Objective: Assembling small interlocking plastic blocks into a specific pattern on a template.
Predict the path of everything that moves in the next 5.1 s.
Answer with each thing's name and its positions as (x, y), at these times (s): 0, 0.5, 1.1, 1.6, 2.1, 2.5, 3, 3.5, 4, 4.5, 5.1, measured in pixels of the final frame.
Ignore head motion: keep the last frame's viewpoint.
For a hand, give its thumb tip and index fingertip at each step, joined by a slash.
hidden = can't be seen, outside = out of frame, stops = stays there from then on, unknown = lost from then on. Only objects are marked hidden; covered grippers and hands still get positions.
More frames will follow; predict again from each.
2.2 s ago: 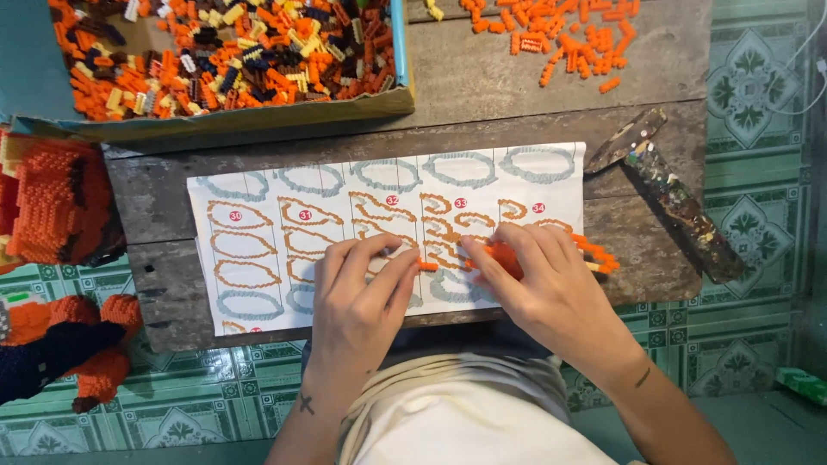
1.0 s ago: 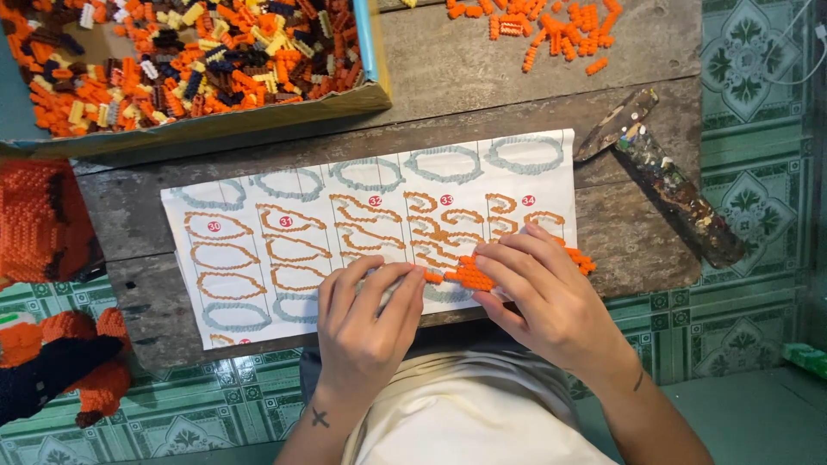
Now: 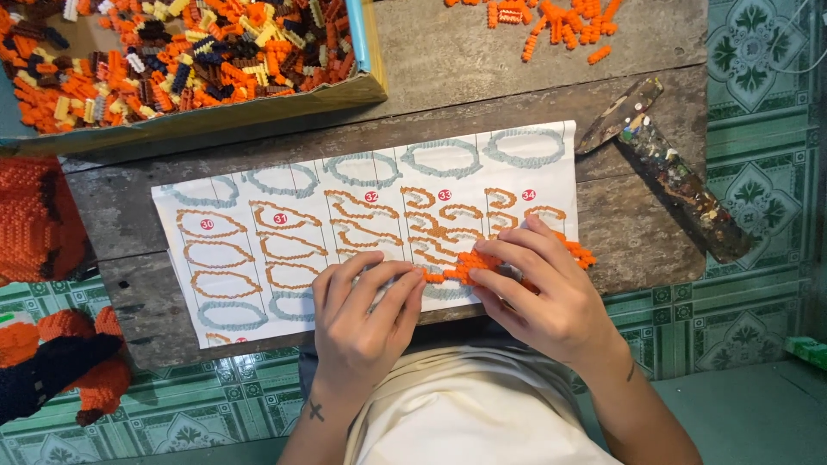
orange and yellow block assembly: (486, 267) (485, 267) (485, 267) (490, 271) (493, 273) (498, 263) (505, 255) (505, 252) (479, 259) stops
small orange block: (433, 276) (432, 276) (431, 274) (421, 274) (422, 276) (414, 274) (416, 273) (413, 273) (418, 257) (416, 252) (414, 251)
left hand: (418, 275)/(417, 272) (418, 273)/(416, 272) (416, 273)/(414, 271) (398, 272)/(407, 270) (402, 281)/(412, 271) (400, 276)/(402, 267) (403, 272)/(402, 265) (401, 274)/(401, 266) (403, 255)/(400, 250) (411, 253)/(406, 249) (412, 253)/(404, 250)
right hand: (472, 286)/(478, 272) (472, 284)/(477, 273) (471, 288)/(479, 276) (496, 295)/(500, 264) (504, 293)/(509, 276) (501, 284)/(510, 271) (505, 281)/(516, 265) (507, 277)/(518, 259) (483, 277)/(487, 270) (460, 273)/(456, 261) (457, 270)/(440, 256)

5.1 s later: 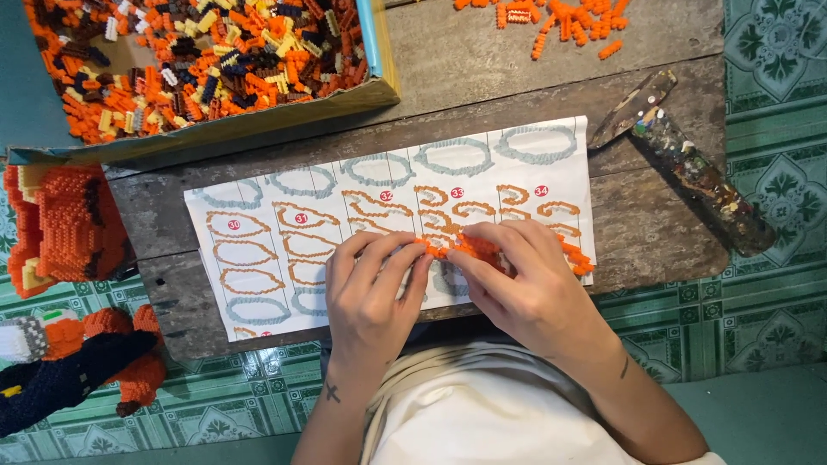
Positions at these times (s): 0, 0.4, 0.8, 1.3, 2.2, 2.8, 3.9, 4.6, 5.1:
orange and yellow block assembly: (486, 251) (486, 250) (488, 252) (479, 251) (451, 272) (454, 288) (457, 300) stops
small orange block: (428, 247) (428, 246) (428, 246) (419, 244) (409, 214) (420, 231) (423, 239) stops
left hand: (426, 248)/(418, 246) (427, 249)/(419, 245) (427, 248)/(421, 245) (410, 251)/(395, 230) (442, 262)/(421, 227) (445, 279)/(430, 245) (443, 289)/(425, 249) (445, 289)/(425, 249) (442, 288)/(418, 246)
right hand: (469, 265)/(452, 252) (474, 266)/(454, 252) (468, 268)/(455, 252) (480, 268)/(469, 232) (484, 181)/(475, 167) outside (470, 256)/(473, 252) (465, 246)/(460, 240) (454, 251)/(441, 239)

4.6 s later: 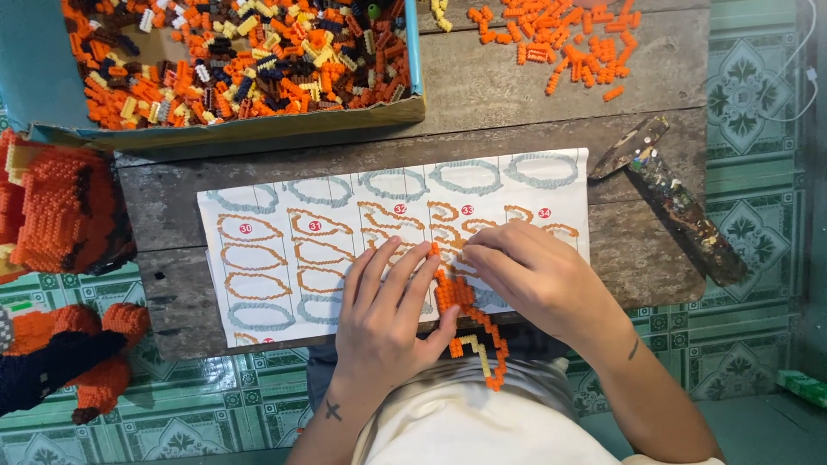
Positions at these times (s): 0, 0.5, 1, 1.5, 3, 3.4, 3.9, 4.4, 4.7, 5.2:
orange and yellow block assembly: (463, 309) (461, 308) (461, 307) (461, 309) (452, 316) (434, 304) (426, 281) stops
small orange block: (434, 249) (434, 249) (434, 249) (435, 249) (435, 253) (440, 248) (455, 260) stops
left hand: (452, 300)/(436, 260) (449, 298)/(430, 256) (449, 299)/(431, 256) (454, 302)/(435, 264) (432, 304)/(441, 266) (426, 296)/(441, 255) (418, 293)/(450, 264) (418, 288)/(451, 264) (422, 288)/(451, 266) (424, 293)/(449, 266)
right hand: (476, 259)/(472, 253) (464, 263)/(454, 251) (455, 268)/(448, 257) (465, 219)/(460, 220) (457, 20)/(455, 19) (484, 160)/(497, 168) (492, 287)/(478, 271) (479, 287)/(473, 280) (471, 289)/(477, 282) (472, 295)/(477, 292)

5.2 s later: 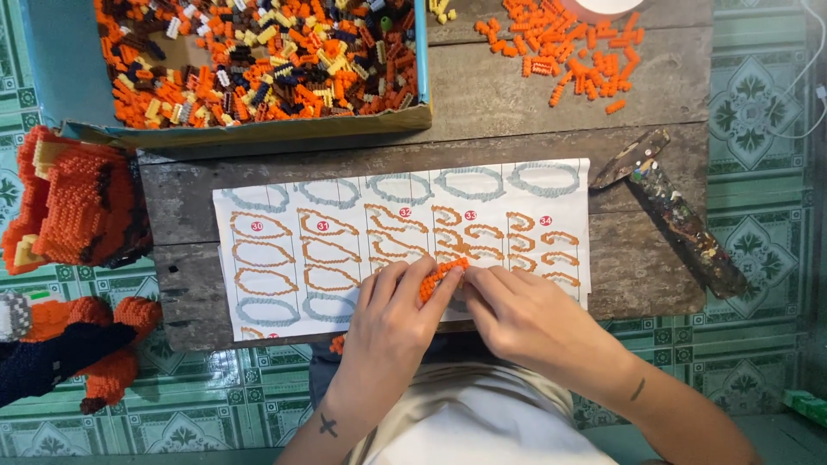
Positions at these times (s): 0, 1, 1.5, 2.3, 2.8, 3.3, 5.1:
orange and yellow block assembly: (430, 284) (459, 323) (478, 330) (480, 330) (478, 329) (478, 329) (516, 288)
small orange block: (459, 264) (440, 261) (445, 275) (446, 274) (447, 274) (446, 274) hidden
small pale yellow block: hidden (472, 31) (479, 259) (467, 265) (465, 266) (461, 264) (450, 262)
left hand: (427, 295)/(452, 269) (443, 307)/(439, 271) (460, 314)/(460, 276) (464, 314)/(458, 275) stops
right hand: (474, 298)/(479, 296) (485, 32)/(472, 31) (499, 266)/(497, 264) (479, 268)/(480, 269) (472, 267)/(476, 270) (471, 276)/(473, 273) unknown

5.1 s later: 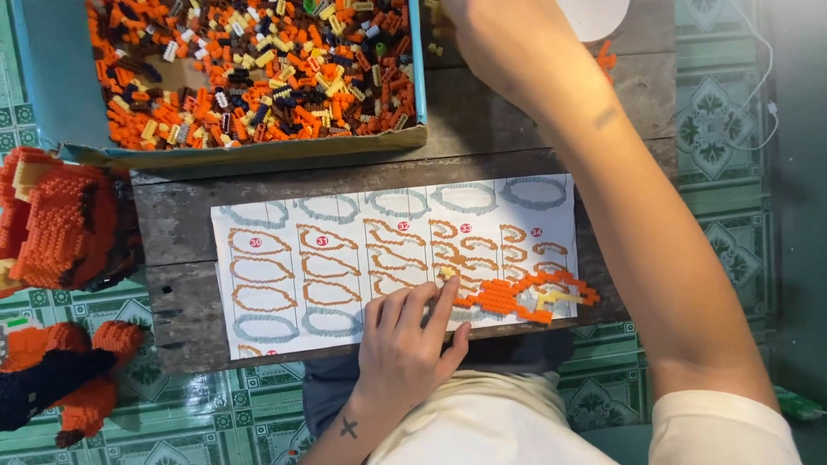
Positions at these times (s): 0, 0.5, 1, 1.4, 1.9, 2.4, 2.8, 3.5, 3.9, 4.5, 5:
orange and yellow block assembly: (513, 294) (500, 300) (500, 300) (546, 281) (536, 279) (532, 278) (535, 276) (521, 301) stops
left hand: (464, 320)/(454, 282) (456, 322)/(450, 277) (442, 311)/(446, 301) (416, 280)/(425, 271) (421, 275)/(424, 269) (420, 277)/(425, 271) (420, 277)/(425, 270) (423, 286)/(433, 272) (445, 286)/(451, 275) (452, 322)/(456, 314) (435, 301)/(429, 298)

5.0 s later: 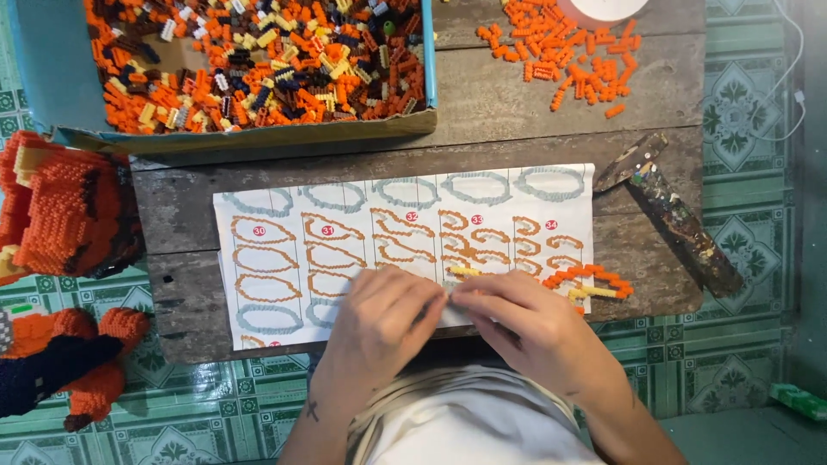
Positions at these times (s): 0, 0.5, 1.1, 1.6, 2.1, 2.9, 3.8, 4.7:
orange and yellow block assembly: (563, 280) (562, 278) (559, 277) (573, 270) (528, 299) (452, 346) (317, 307) (340, 297)
left hand: (444, 297)/(438, 295) (441, 277)/(439, 269) (442, 275)/(439, 270) (447, 275)/(443, 270) (448, 284)/(446, 276) (429, 308)/(424, 264) (400, 296)/(428, 285) (431, 297)/(436, 291)
right hand: (473, 314)/(459, 299) (466, 302)/(459, 278) (463, 301)/(455, 278) (483, 306)/(473, 273) (512, 305)/(506, 291) (539, 242)/(542, 218) (544, 204)/(537, 195) (462, 294)/(467, 292)

